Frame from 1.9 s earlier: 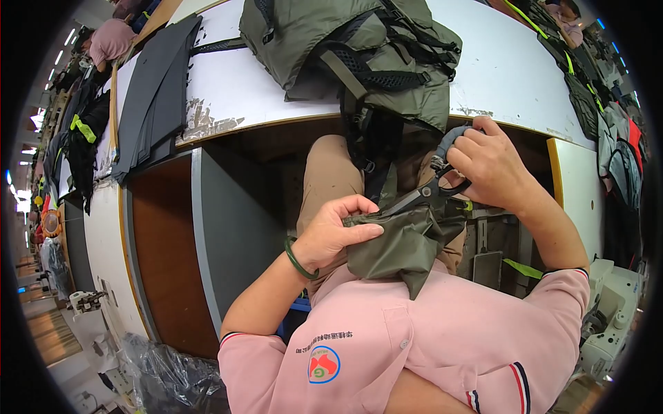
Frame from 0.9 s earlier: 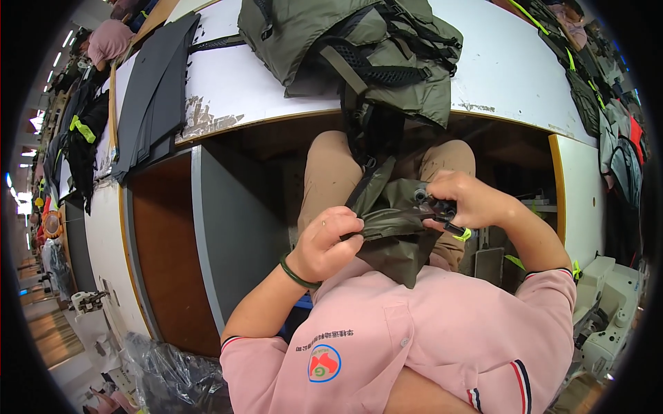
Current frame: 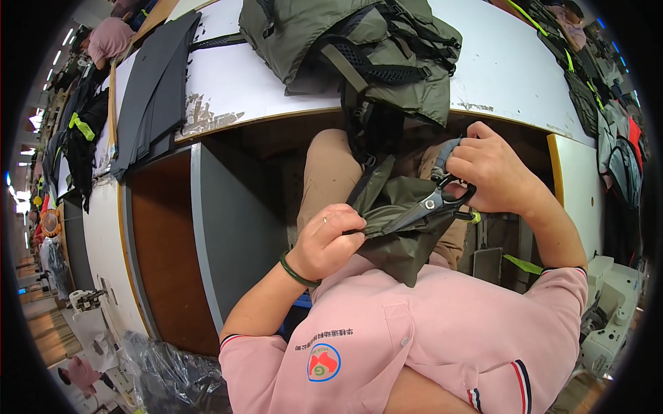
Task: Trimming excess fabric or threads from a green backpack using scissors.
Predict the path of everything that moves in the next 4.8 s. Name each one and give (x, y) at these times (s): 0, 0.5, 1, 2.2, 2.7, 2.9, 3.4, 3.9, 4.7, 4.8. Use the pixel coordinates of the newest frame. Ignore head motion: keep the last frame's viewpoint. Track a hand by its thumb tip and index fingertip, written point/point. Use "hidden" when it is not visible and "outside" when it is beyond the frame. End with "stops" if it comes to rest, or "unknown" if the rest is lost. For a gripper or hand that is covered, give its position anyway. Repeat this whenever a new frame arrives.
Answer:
black scissors with wrapped handles: (431, 204) (432, 204) (436, 203) outside (410, 159) (431, 197) (462, 119) (462, 126) (480, 136) (441, 144)
olive green backpack: (399, 230) (400, 232) (387, 220) hidden hidden hidden hidden hidden hidden hidden
olive green backpack: (337, 41) (337, 41) (337, 41) (332, 0) (310, 92) (292, 107) (339, 178) (340, 197) (366, 204) (367, 204)
left hand: (362, 235)/(360, 238) (362, 240)/(361, 241) (349, 240)/(336, 209) (282, 296)/(284, 295) (240, 114)/(267, 97) (243, 152)/(246, 122) (258, 215)/(250, 176) (247, 202)/(230, 174) (325, 195)/(325, 190) (328, 197)/(327, 191)
right hand: (458, 186)/(466, 178) (462, 194)/(471, 184) (425, 217)/(434, 208) outside (365, 216)/(378, 203) (409, 214)/(418, 202) (421, 142)/(421, 138) (410, 165)/(402, 138) (440, 158)/(455, 141) (417, 167)/(431, 145)

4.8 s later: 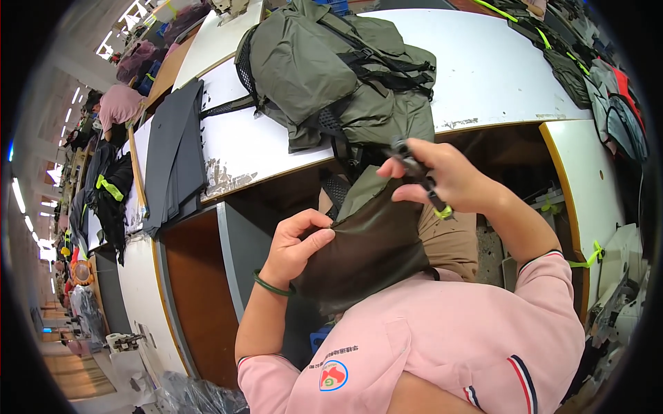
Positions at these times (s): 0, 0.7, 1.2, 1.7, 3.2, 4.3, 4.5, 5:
black scissors with wrapped handles: (416, 173) (404, 198) (401, 209) (407, 219) (443, 216) (427, 212) (430, 207) (413, 218)
olive green backpack: (365, 236) (356, 250) (356, 255) (351, 250) (368, 243) (351, 250) (350, 251) (360, 253)
left hand: (332, 235)/(330, 230) (357, 243)/(353, 231) (362, 247)/(359, 234) (360, 244)/(345, 242) (352, 263)/(363, 263) (334, 260)/(329, 253) (331, 261)/(328, 257) (342, 269)/(336, 263)
right hand: (399, 198)/(408, 176) (424, 211)/(432, 174) (422, 221)/(430, 188) (410, 239)/(414, 220) (470, 208)/(468, 191) (432, 215)/(440, 201) (434, 211)/(443, 200) (434, 223)/(439, 198)

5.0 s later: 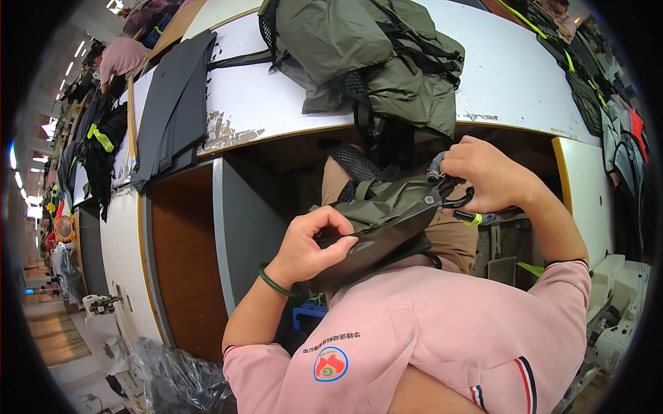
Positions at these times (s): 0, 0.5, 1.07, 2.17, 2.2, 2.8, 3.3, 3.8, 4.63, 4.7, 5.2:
black scissors with wrapped handles: (431, 200) (420, 205) (396, 220) (431, 198) (425, 201) (428, 190) (434, 195) (431, 196) (425, 194) (425, 194) (419, 198)
left hand: (351, 244)/(345, 237) (358, 243)/(351, 237) (377, 244)/(368, 234) (372, 243)/(374, 242) (374, 243)/(373, 239) (372, 242)/(378, 221) (376, 241)/(382, 221) (383, 238)/(386, 217) (384, 234)/(388, 214) (385, 235)/(389, 214) (376, 244)/(378, 212)
right hand: (451, 208)/(460, 183) (442, 214)/(453, 188) (413, 231)/(419, 212) (452, 203)/(459, 182) (442, 214)/(450, 190) (447, 203)/(456, 175) (464, 202)/(466, 177) (459, 202)/(463, 177) (454, 202)/(463, 181) (453, 202)/(463, 180) (445, 211)/(458, 184)

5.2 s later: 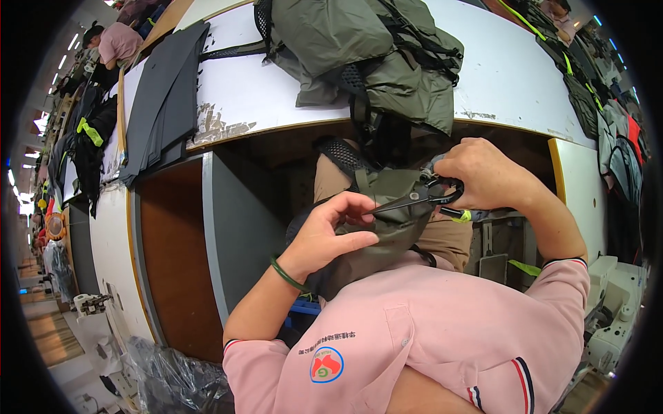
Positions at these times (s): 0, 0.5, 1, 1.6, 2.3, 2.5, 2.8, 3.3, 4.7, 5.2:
black scissors with wrapped handles: (416, 196) (411, 242) (427, 206) (418, 201) (425, 197) (420, 209) (425, 221) (420, 240) (385, 118) (396, 75)
olive green backpack: (381, 226) (379, 225) (376, 229) (380, 228) (380, 230) (380, 227) (378, 218) (374, 213) hidden hidden
olive green backpack: (354, 50) (354, 50) (354, 50) (354, 50) (354, 50) (354, 50) (354, 50) (354, 50) (303, 50) (300, 87)
left hand: (372, 243)/(374, 210) (372, 263)/(373, 237) (366, 234)/(365, 216) (367, 230)/(367, 214) (369, 231)/(368, 218) (370, 232)/(362, 224) (357, 236)/(350, 241) (376, 262)/(358, 196) (321, 392)/(324, 389) outside
right hand: (442, 210)/(456, 183) (422, 247)/(425, 232) (424, 226)/(439, 201) (437, 220)/(451, 192) (434, 220)/(449, 195) (417, 228)/(430, 207) (421, 229)/(432, 217) (416, 237)/(421, 228) (366, 127)/(367, 108) (381, 98)/(382, 89)

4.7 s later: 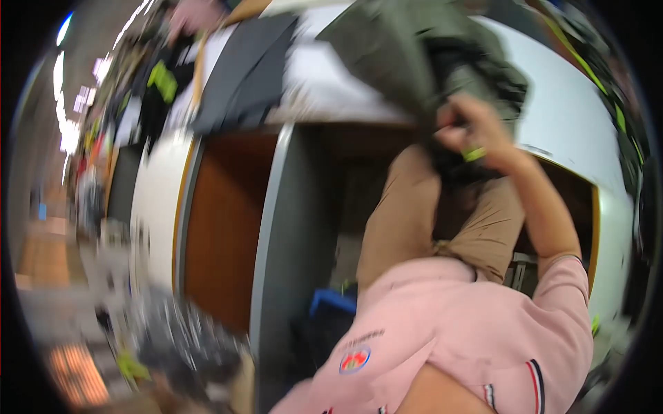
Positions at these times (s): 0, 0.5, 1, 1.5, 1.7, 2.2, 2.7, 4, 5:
black scissors with wrapped handles: (463, 132) (476, 98) (446, 239) (464, 236) (480, 192) (512, 174) (507, 181) (546, 181) (540, 160)
olive green backpack: (404, 57) (381, 99) (381, 193) (413, 218) (427, 218) (433, 194) (434, 184) (463, 211) (438, 163)
left hand: (321, 386)/(325, 385) outside (326, 287)/(327, 290) (396, 181)/(393, 171) (403, 181)/(406, 169) (349, 216)/(358, 214) (276, 167)/(277, 149) (429, 204)/(433, 181) (357, 154)/(344, 137)
right hand: (447, 136)/(450, 120) (460, 115)/(462, 108) (437, 255)/(441, 241) (446, 244)/(453, 231) (459, 207)/(473, 192) (484, 192)/(498, 180) (486, 201)/(496, 192) (513, 211)/(515, 194) (498, 176)/(511, 167)

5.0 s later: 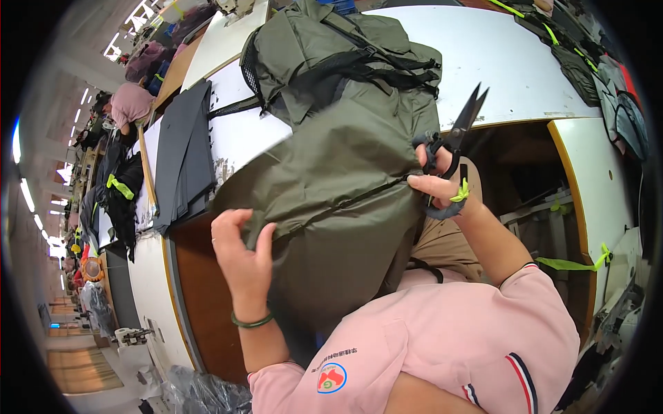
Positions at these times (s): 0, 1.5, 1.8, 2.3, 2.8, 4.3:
black scissors with wrapped handles: (454, 143) (440, 153) (413, 191) (446, 171) (446, 180) (444, 196)
olive green backpack: (331, 207) (371, 245) (371, 250) stops
left hand: (268, 224)/(249, 217) (378, 232)/(375, 216) (380, 231)/(384, 213) (377, 228)/(385, 210) (370, 235)/(381, 216) (377, 241)/(384, 222)
right hand: (411, 183)/(425, 164) (412, 182)/(420, 173) (410, 201)/(410, 184) (429, 181)/(434, 170) (462, 183)/(470, 153) (464, 218)/(472, 186)

